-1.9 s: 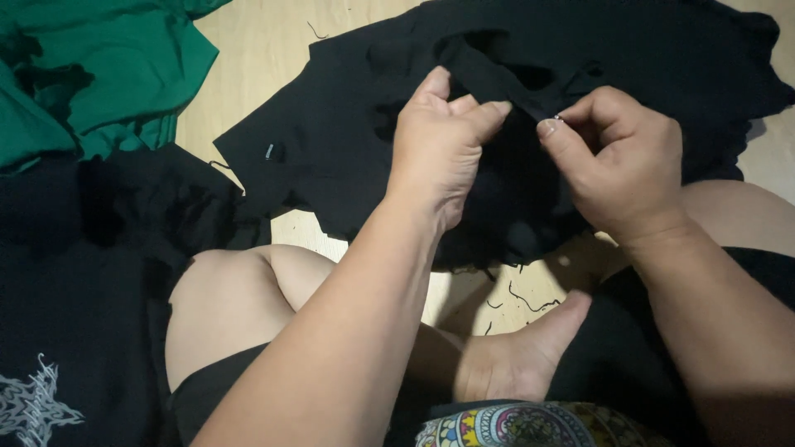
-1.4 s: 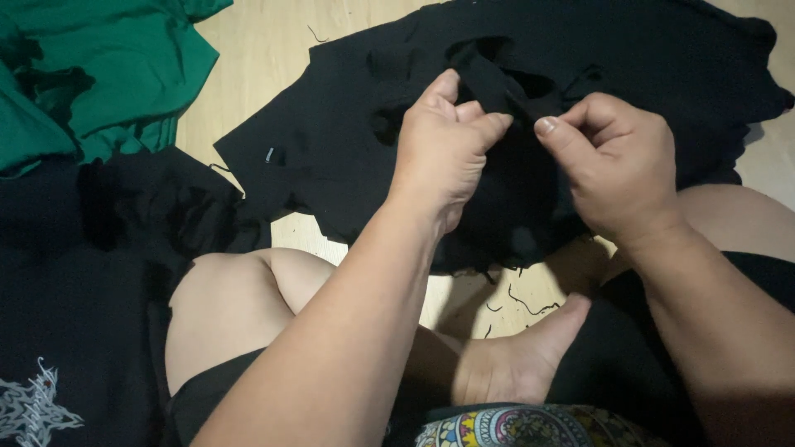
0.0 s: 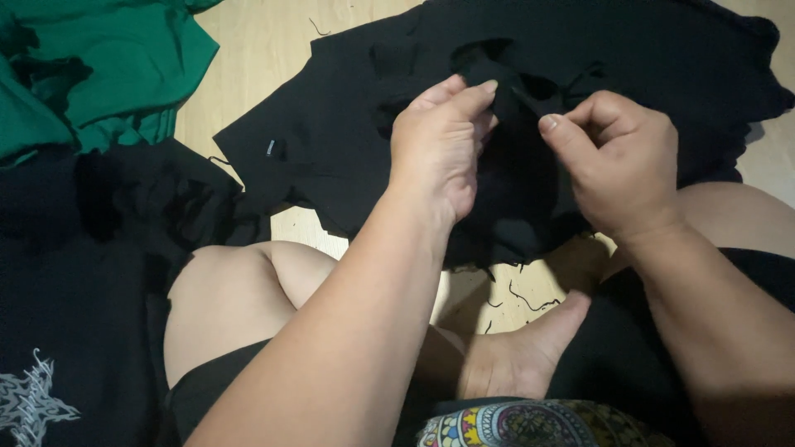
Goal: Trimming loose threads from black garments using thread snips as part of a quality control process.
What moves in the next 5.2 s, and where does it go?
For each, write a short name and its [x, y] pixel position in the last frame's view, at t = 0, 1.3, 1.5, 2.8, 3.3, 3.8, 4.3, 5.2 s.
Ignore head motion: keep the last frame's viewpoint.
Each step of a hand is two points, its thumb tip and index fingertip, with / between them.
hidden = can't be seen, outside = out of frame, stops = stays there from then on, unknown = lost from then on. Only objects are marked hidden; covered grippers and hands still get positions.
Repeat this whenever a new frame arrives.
black thread snips: [537, 108] [560, 113] [553, 117] [525, 106] [523, 101] [519, 109] [517, 105] [520, 115]
left hand: [484, 88]/[470, 79] [483, 107]/[442, 60] [474, 103]/[458, 73] [469, 99]/[441, 74] [473, 92]/[473, 84] [480, 94]/[459, 87] [481, 99]/[463, 86] [477, 97]/[478, 91]
right hand: [552, 123]/[556, 137] [528, 152]/[561, 108] [543, 144]/[552, 126] [537, 125]/[534, 97] [539, 121]/[537, 89] [535, 123]/[538, 122] [536, 122]/[528, 131] [541, 129]/[536, 133]

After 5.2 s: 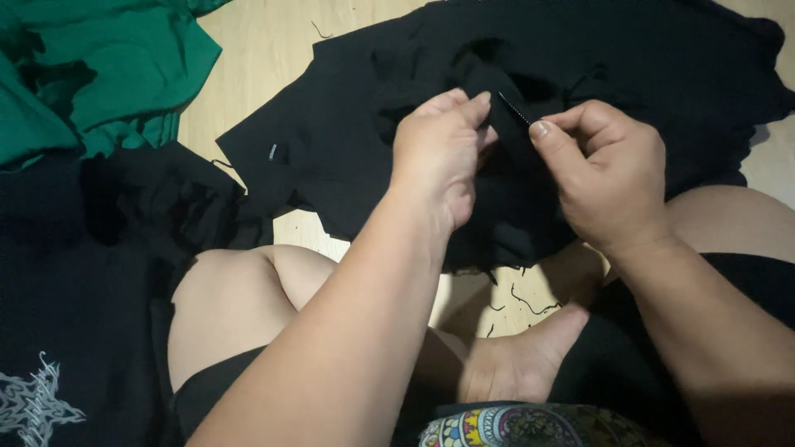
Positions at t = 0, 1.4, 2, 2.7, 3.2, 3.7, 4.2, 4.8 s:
black thread snips: [523, 117] [524, 108] [524, 108] [526, 106] [581, 78] [545, 104] [563, 92] [602, 74]
black T-shirt with small teal logo: [517, 147] [519, 146] [518, 146] [518, 146] [517, 141] [510, 137] [500, 141] [499, 140]
left hand: [481, 99]/[482, 93] [493, 103]/[476, 89] [477, 85]/[472, 86] [481, 93]/[476, 88] [444, 85]/[457, 75] [406, 79]/[425, 75] [379, 85]/[399, 77] [368, 74]/[394, 82]
right hand: [544, 131]/[539, 135] [545, 122]/[542, 128] [547, 126]/[542, 135] [545, 124]/[544, 125] [597, 96]/[574, 110] [549, 117]/[552, 122] [559, 98]/[549, 124] [572, 78]/[552, 98]

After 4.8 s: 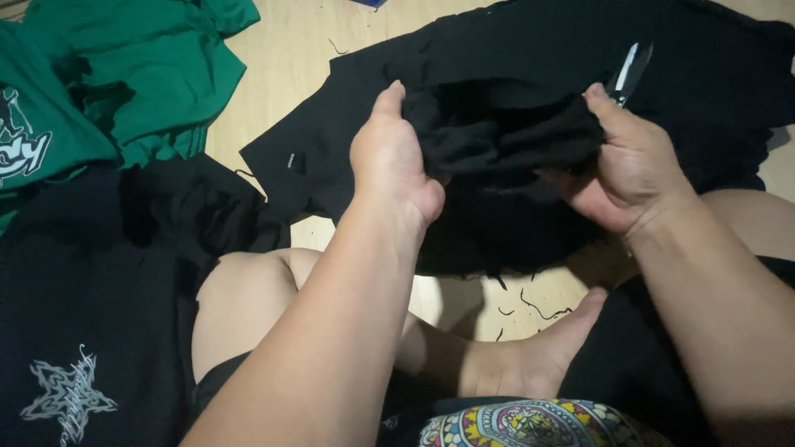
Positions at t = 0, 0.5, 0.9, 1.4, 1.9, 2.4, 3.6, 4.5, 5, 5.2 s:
black thread snips: [627, 82] [624, 86] [639, 87] [599, 124] [608, 115] [617, 101] [667, 77] [710, 66] [610, 112] [623, 109]
black T-shirt with small teal logo: [522, 149] [522, 152] [523, 151] [522, 150] [543, 158] [534, 153] [531, 150] stops
left hand: [392, 88]/[417, 95] [398, 80]/[428, 76] [432, 85]/[451, 90] [428, 94]/[428, 103] [539, 143]/[534, 102] [525, 116]/[514, 115] [457, 169]/[490, 159] [435, 166]/[433, 171] [461, 178]/[427, 160] [427, 185]/[436, 164]
right hand: [596, 86]/[576, 106] [611, 115]/[606, 123] [602, 118]/[610, 98] [590, 113]/[545, 116] [594, 104]/[553, 111] [593, 112]/[544, 110] [618, 127]/[622, 110] [626, 116]/[640, 98] [584, 165]/[571, 147] [588, 143]/[577, 128]

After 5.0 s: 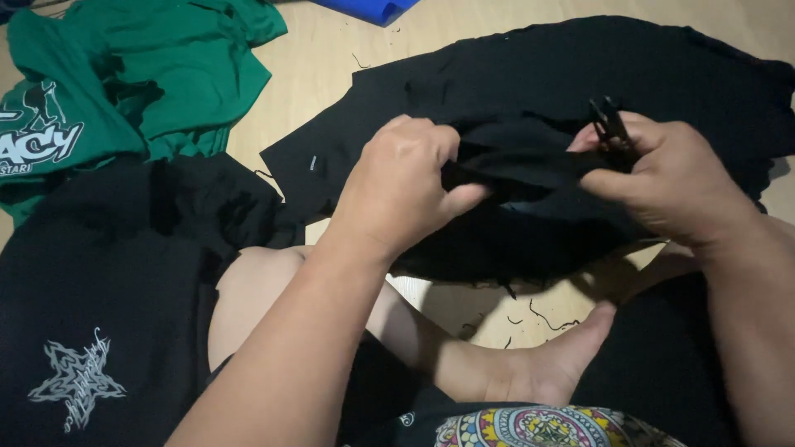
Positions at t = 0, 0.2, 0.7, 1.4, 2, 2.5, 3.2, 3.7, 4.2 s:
black thread snips: [614, 134] [627, 132] [614, 138] [615, 129] [613, 127] [631, 118] [625, 116] [544, 155] [567, 150]
black T-shirt with small teal logo: [534, 168] [533, 166] [524, 169] [523, 172] [523, 168] [515, 164] [516, 170] [505, 176] [503, 179]
left hand: [472, 191]/[440, 173] [438, 197]/[448, 177] [445, 166]/[439, 163] [448, 200]/[422, 187] [466, 161]/[470, 128] [422, 94]/[428, 86] [428, 154]/[412, 157] [494, 146]/[494, 150] [441, 148]/[429, 161]
right hand: [589, 183]/[577, 166] [593, 162]/[582, 149] [569, 181]/[573, 171] [562, 186]/[588, 167] [581, 121]/[592, 118] [583, 132]/[592, 124] [601, 117]/[595, 116] [518, 187]/[523, 167] [536, 177]/[531, 164]

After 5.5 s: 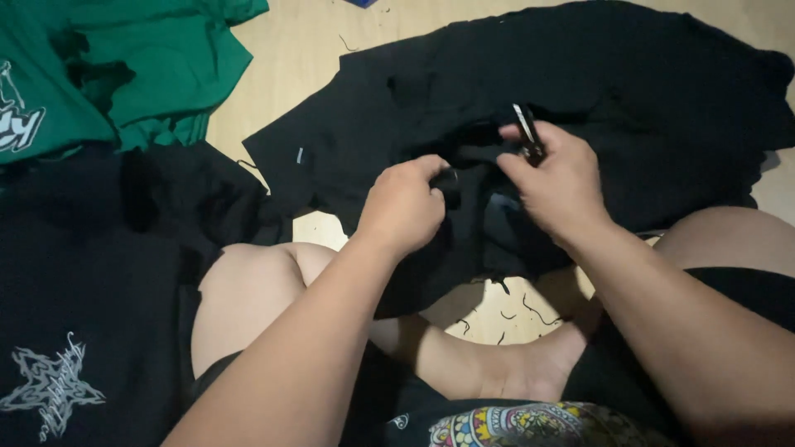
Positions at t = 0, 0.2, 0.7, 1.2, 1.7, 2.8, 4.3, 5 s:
black thread snips: [529, 135] [469, 134] [583, 72] [608, 61] [568, 197] [562, 145] [650, 119] [663, 103]
black T-shirt with small teal logo: [491, 174] [492, 196] [475, 157] [495, 149] [518, 166] [504, 142] [527, 146] [528, 142]
left hand: [432, 192]/[448, 170] [437, 183]/[427, 172] [313, 141]/[315, 145] [426, 183]/[336, 157] [425, 231]/[388, 224] [424, 173]/[400, 100] [441, 185]/[429, 181] [420, 180]/[419, 191]
right hand: [503, 165]/[504, 139] [467, 160]/[448, 100] [561, 88]/[561, 81] [594, 81]/[586, 53] [552, 215]/[543, 206] [545, 152]/[540, 136] [634, 146]/[616, 116] [636, 130]/[626, 92]

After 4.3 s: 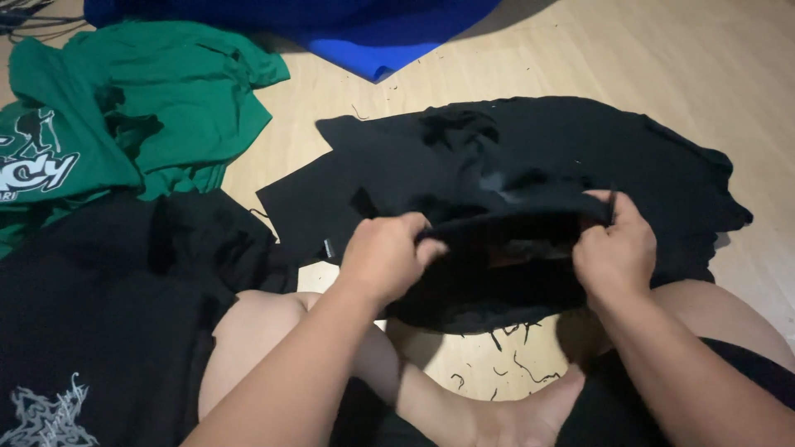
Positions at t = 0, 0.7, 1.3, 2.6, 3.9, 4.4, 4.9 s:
black thread snips: [611, 209] [621, 197] [612, 177] [600, 193] [606, 126] [638, 26] [507, 227]
black T-shirt with small teal logo: [509, 221] [511, 219] [507, 224] [504, 229] [485, 215] [481, 230] [495, 238]
left hand: [433, 250]/[422, 244] [416, 245]/[413, 254] [440, 285]/[442, 274] [454, 288]/[435, 259] [350, 209]/[360, 203] [309, 116]/[271, 82] [424, 325]/[450, 264]
right hand: [599, 230]/[583, 203] [600, 217]/[591, 185] [579, 194]/[577, 168] [567, 213]/[576, 182] [588, 172]/[588, 172] [591, 61]/[588, 51] [509, 248]/[492, 242]

